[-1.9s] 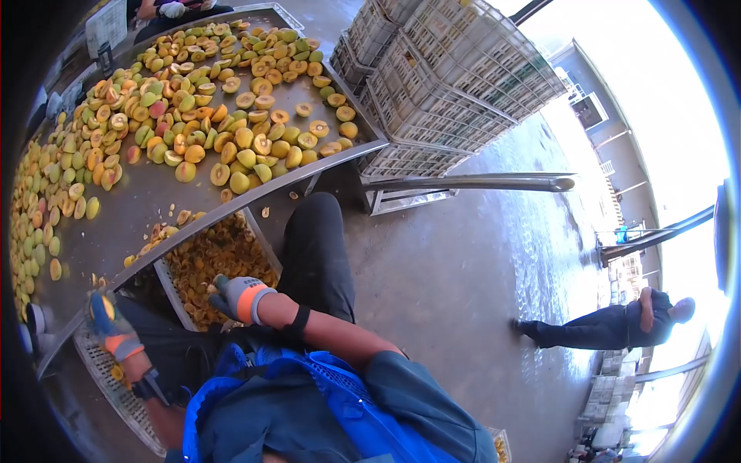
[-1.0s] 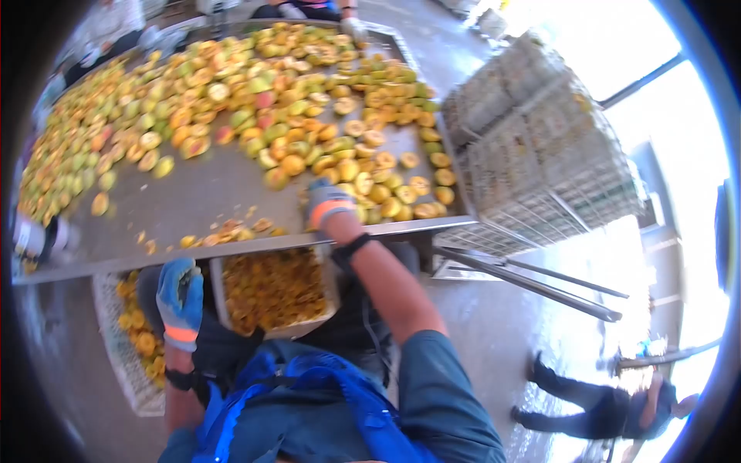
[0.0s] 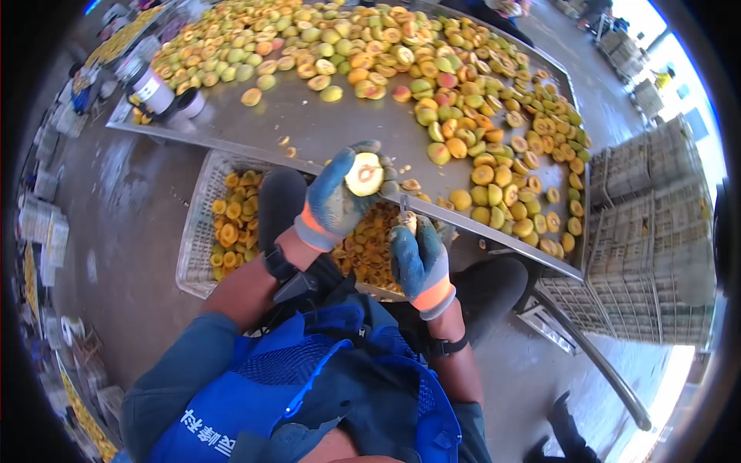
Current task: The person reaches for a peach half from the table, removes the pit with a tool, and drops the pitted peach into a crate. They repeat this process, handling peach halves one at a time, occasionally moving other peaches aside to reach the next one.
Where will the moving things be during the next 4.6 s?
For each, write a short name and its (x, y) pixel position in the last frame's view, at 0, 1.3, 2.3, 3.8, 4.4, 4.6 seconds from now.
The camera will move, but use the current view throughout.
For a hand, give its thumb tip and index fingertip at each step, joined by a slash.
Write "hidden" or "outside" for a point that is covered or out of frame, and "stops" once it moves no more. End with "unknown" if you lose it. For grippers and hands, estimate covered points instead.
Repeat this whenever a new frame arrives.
pitting tool: (406, 219) (391, 222) (393, 236) (399, 243) (561, 151) hidden
yellow-green peach half: (364, 175) (390, 205) (394, 225) (393, 214) (565, 110) hidden
left hand: (346, 156)/(374, 149) (374, 192)/(385, 195) (389, 199)/(395, 216) (406, 210)/(409, 213) (571, 117)/(572, 123) unknown
right hand: (399, 232)/(397, 227) (384, 236)/(386, 220) (386, 244)/(374, 252) (393, 263)/(390, 247) (568, 153)/(556, 155) unknown

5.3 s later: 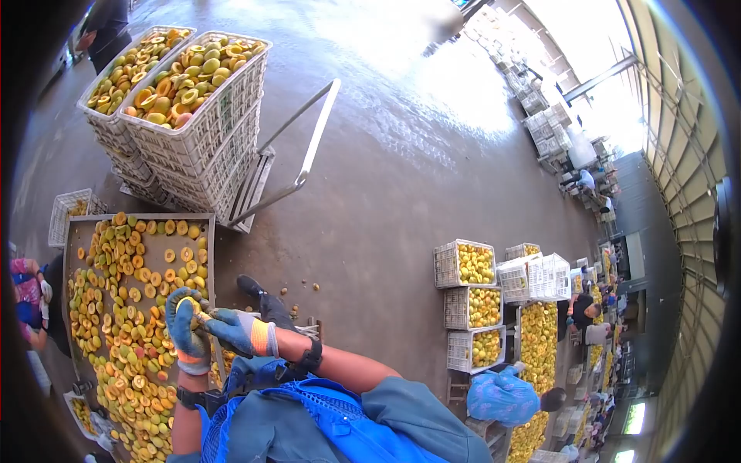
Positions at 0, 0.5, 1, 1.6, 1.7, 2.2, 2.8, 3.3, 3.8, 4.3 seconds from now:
pitting tool: (204, 318) (227, 303) (236, 302) (229, 291) (205, 283) (152, 353) (206, 393) (213, 382) (237, 379) (250, 378)
yellow-green peach half: (189, 306) (220, 289) (234, 285) (221, 275) (203, 274) hidden hidden (209, 386) (231, 380) (245, 382)
left hand: (184, 303)/(188, 291) (207, 276)/(217, 277) (227, 270)/(236, 277) (216, 257)/(224, 267) (193, 261)/(203, 265) (137, 350)/(141, 345) (197, 395)/(200, 391) (206, 388)/(205, 381) (223, 383)/(225, 378) (239, 389)/(241, 380)
right hand: (206, 326)/(206, 330) (229, 302)/(231, 322) (240, 316)/(238, 322) (228, 299)/(228, 306) (207, 280)/(216, 301) (150, 350)/(167, 365) (207, 396)/(219, 398) (212, 381)/(222, 382) (239, 379)/(244, 380) (250, 379)/(260, 379)

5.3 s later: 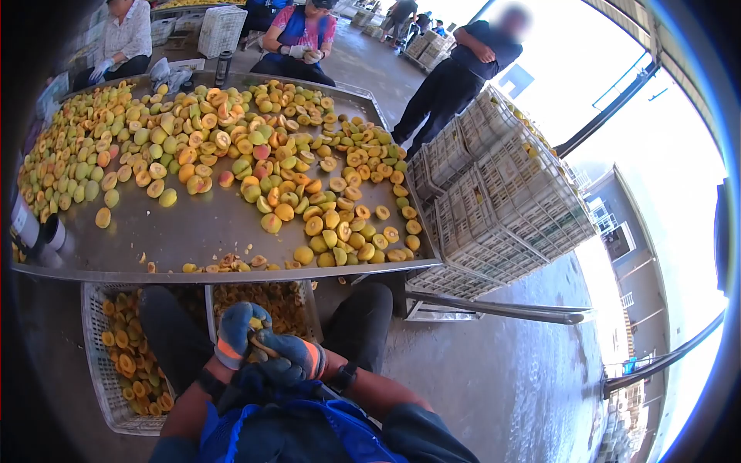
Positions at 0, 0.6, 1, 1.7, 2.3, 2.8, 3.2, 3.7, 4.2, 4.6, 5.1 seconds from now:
pitting tool: (261, 344) (317, 274) (518, 238) (270, 301) (248, 330) (255, 328) (316, 280) (327, 235) (314, 229) (305, 234) (286, 245)
yellow-green peach half: (255, 324) (223, 329) (219, 329) (113, 341) hidden hidden hidden hidden hidden hidden hidden
left hand: (247, 308)/(260, 321) (210, 302)/(222, 312) (207, 305)/(218, 314) (111, 335)/(106, 327) (243, 336)/(236, 317) (228, 323)/(225, 317) (242, 328)/(238, 312) (260, 293)/(261, 282) (275, 300)/(274, 293) (257, 312)/(258, 305) (230, 265)/(249, 256)
right hand: (264, 331)/(264, 357) (303, 293)/(298, 273) (454, 260)/(470, 196) (266, 321)/(271, 291) (252, 342)/(256, 329) (259, 339)/(262, 326) (307, 288)/(311, 276) (326, 240)/(333, 230) (317, 238)/(321, 230) (315, 238)/(324, 227) (274, 263)/(263, 259)

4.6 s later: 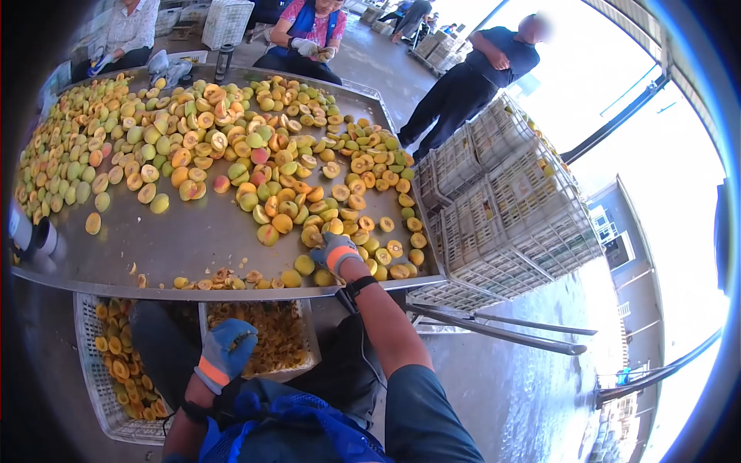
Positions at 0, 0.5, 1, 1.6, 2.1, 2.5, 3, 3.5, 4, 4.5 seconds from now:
pitting tool: (304, 252) (283, 273) (264, 311) (242, 318) (236, 325) (231, 337) (238, 340) (254, 350) (246, 353) (249, 364)
yellow peach half: hidden (253, 299) (222, 322) (232, 311) (228, 317) (223, 330) (231, 328) (245, 330) (239, 335) (240, 343)
left hand: (252, 341)/(253, 335) (222, 293)/(243, 281) (210, 311)/(222, 304) (222, 302)/(230, 296) (236, 317)/(229, 309) (223, 322)/(223, 319) (220, 321)/(228, 317) (241, 316)/(249, 321) (222, 311)/(237, 320) (235, 325)/(247, 336)
right hand: (315, 254)/(325, 241) (270, 291)/(258, 286) (255, 331)/(253, 321) (246, 324)/(244, 322) (240, 333)/(235, 320) (234, 341)/(233, 340) (242, 347)/(238, 351) (257, 339)/(253, 359) (250, 346)/(250, 367) (249, 352)/(248, 372)

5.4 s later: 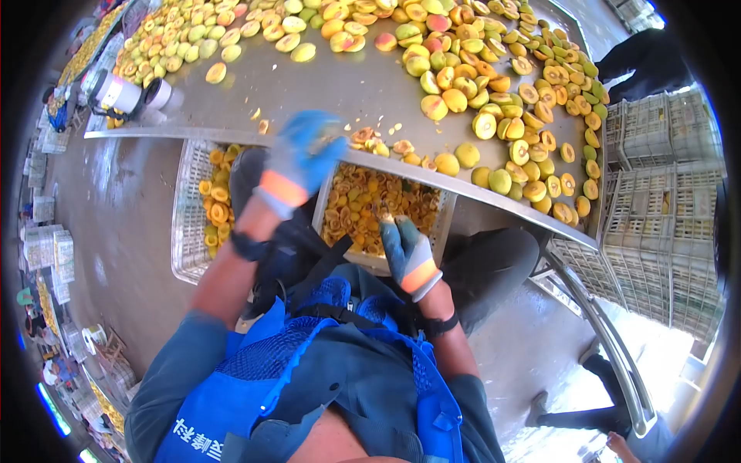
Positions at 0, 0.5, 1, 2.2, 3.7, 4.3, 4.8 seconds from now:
pitting tool: (388, 220) (435, 222) (397, 178) (368, 198) (364, 209) (360, 212) (365, 240)
red-tinged yellow peach half: (434, 108) (429, 111) (369, 157) (350, 183) (361, 192) (359, 194) (368, 205)
left hand: (338, 142)/(333, 122) (434, 115)/(438, 94) (342, 134)/(378, 133) (329, 165)/(355, 160) (342, 163)/(367, 179) (345, 173)/(365, 183) (354, 187)/(375, 199)
right hand: (386, 230)/(386, 230) (432, 231)/(432, 224) (397, 198)/(397, 184) (367, 214)/(369, 207) (360, 219)/(357, 227) (362, 217)/(355, 241) (372, 228)/(367, 258)

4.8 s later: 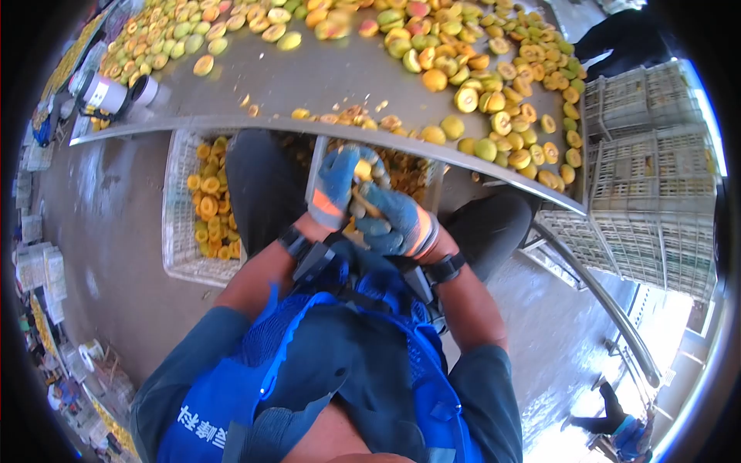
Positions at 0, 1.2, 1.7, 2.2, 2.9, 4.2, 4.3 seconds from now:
pitting tool: (364, 199) (379, 199) (442, 209) (449, 204) (368, 165) (347, 185) (345, 188)
red-tinged yellow peach half: (362, 170) (181, 163) hidden hidden hidden hidden hidden
yellow peach half: (433, 135) (433, 135) hidden hidden (352, 152) (344, 169) (344, 173)
left hand: (349, 151)/(369, 163) (198, 142)/(181, 138) (450, 146)/(454, 126) (433, 130)/(425, 113) (357, 144)/(355, 129) (321, 138)/(349, 154) (318, 138)/(349, 157)
right hand: (370, 187)/(367, 217) (367, 214)/(382, 196) (424, 214)/(436, 206) (432, 209)/(442, 199) (369, 179)/(373, 177) (353, 192)/(340, 205) (350, 195)/(340, 209)

